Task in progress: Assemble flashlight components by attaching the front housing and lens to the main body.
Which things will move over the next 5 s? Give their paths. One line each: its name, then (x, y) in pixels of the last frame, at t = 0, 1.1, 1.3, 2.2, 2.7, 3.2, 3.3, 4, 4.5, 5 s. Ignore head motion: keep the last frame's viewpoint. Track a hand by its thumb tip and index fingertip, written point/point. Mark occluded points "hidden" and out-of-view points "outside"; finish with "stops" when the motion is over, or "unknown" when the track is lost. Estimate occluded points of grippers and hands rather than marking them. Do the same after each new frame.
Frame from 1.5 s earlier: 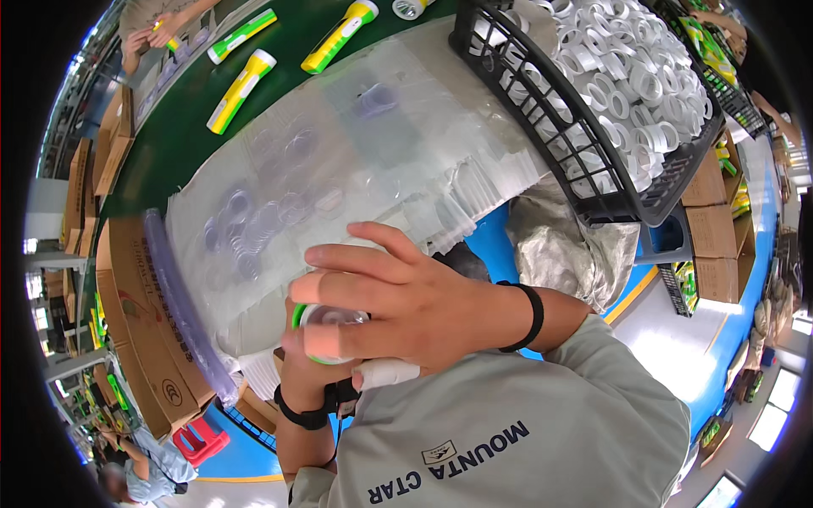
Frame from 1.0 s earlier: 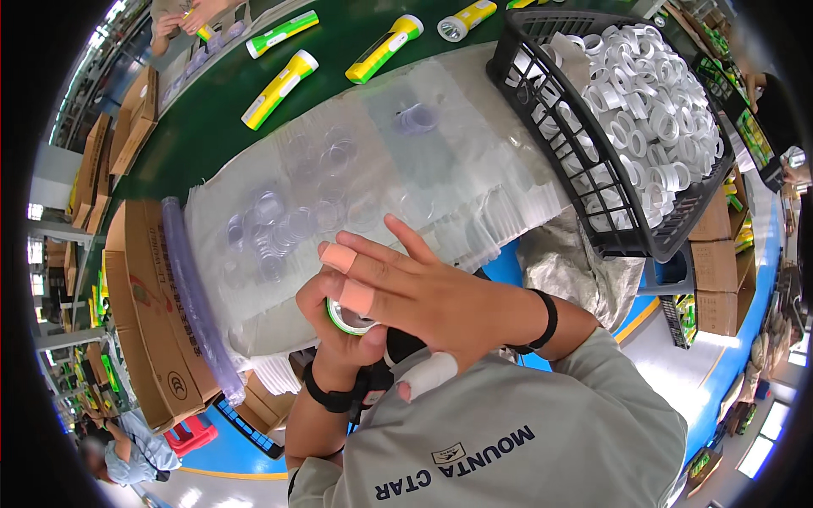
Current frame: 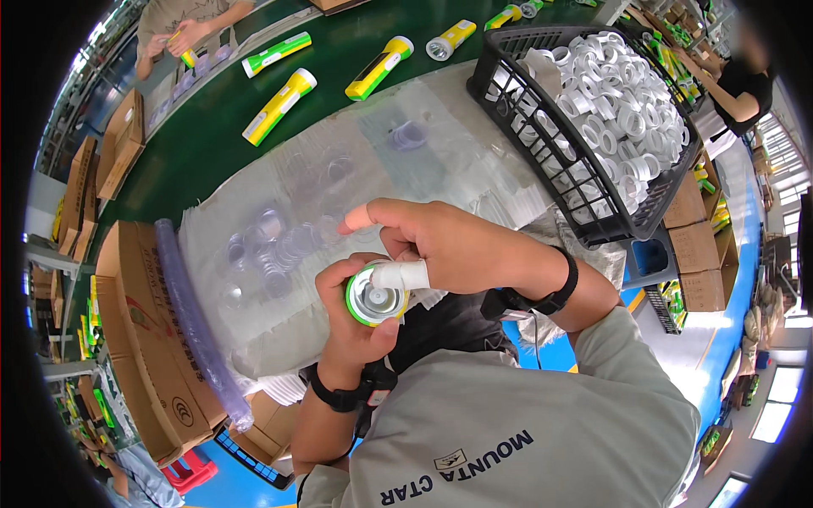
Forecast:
yellow and green flashlight: (377, 295) (364, 299) (355, 295) (369, 295) (365, 310) (372, 318) (369, 317) (368, 278) (372, 264) (365, 261)
white plastic housing ring: hidden hidden hidden hidden (454, 217) (419, 261) (418, 265) (443, 228) hidden hidden
left hand: (397, 320)/(350, 257) (375, 319)/(334, 267) (377, 318)/(338, 265) (391, 324)/(352, 256) (390, 354)/(348, 275) (406, 351)/(346, 286) (403, 347)/(342, 283) (389, 306)/(347, 237) (416, 291)/(374, 228) (406, 274)/(363, 223)
right hand: (380, 285)/(350, 234) (599, 118)/(596, 108) (590, 116)/(589, 103) (471, 192)/(451, 168) (467, 238)/(425, 194) (455, 324)/(362, 298) (456, 322)/(362, 298) (438, 280)/(404, 258) (432, 199)/(434, 187) (410, 278)/(396, 263)

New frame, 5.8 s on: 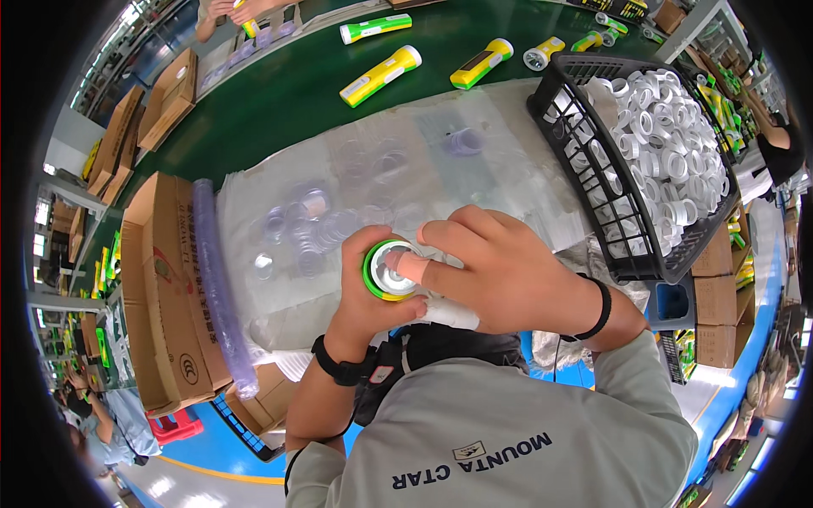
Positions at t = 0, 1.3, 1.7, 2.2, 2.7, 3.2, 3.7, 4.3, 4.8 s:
yellow and green flashlight: (393, 269) (368, 288) (371, 289) (387, 293) (386, 299) (381, 294) (376, 291) (388, 300) (386, 288)
white plastic housing ring: hidden hidden hidden (425, 240) (402, 255) (401, 253) (475, 215) (365, 312) (380, 282)
left hand: (428, 298)/(385, 229) (389, 320)/(354, 252) (385, 328)/(358, 256) (406, 330)/(367, 256) (414, 331)/(374, 260) (411, 329)/(366, 258) (406, 337)/(351, 244) (426, 296)/(376, 247) (387, 307)/(392, 274)
right hand: (445, 285)/(414, 270) (430, 313)/(395, 289) (481, 214)/(483, 189) (398, 273)/(414, 256) (378, 291)/(367, 251) (384, 275)/(375, 229) (478, 228)/(464, 182) (398, 305)/(302, 275) (414, 283)/(357, 250)

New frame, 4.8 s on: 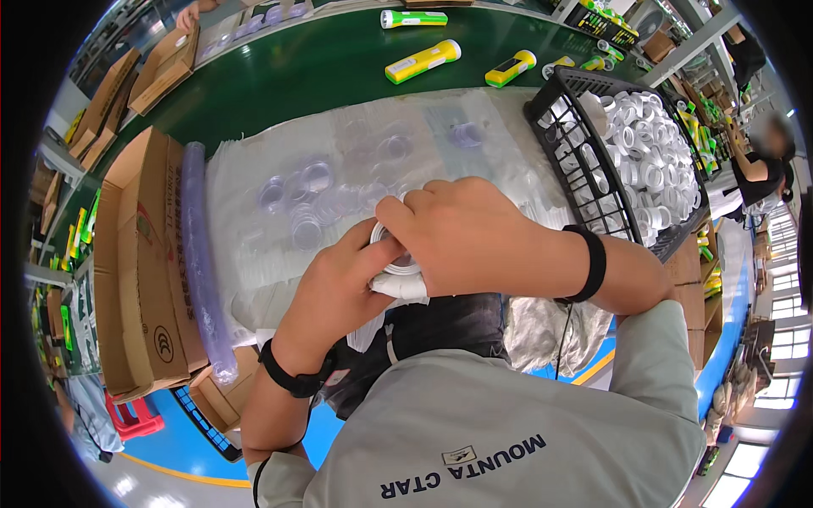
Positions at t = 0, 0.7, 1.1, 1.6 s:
yellow and green flashlight: (398, 258) (412, 245) (426, 241) (422, 241)
white plastic housing ring: (395, 250) (420, 236) stops
left hand: (395, 280)/(409, 242) (407, 270)/(426, 228) stops
right hand: (431, 252)/(379, 212) (448, 248)/(420, 198) (430, 246)/(395, 201) (415, 265)/(413, 211)

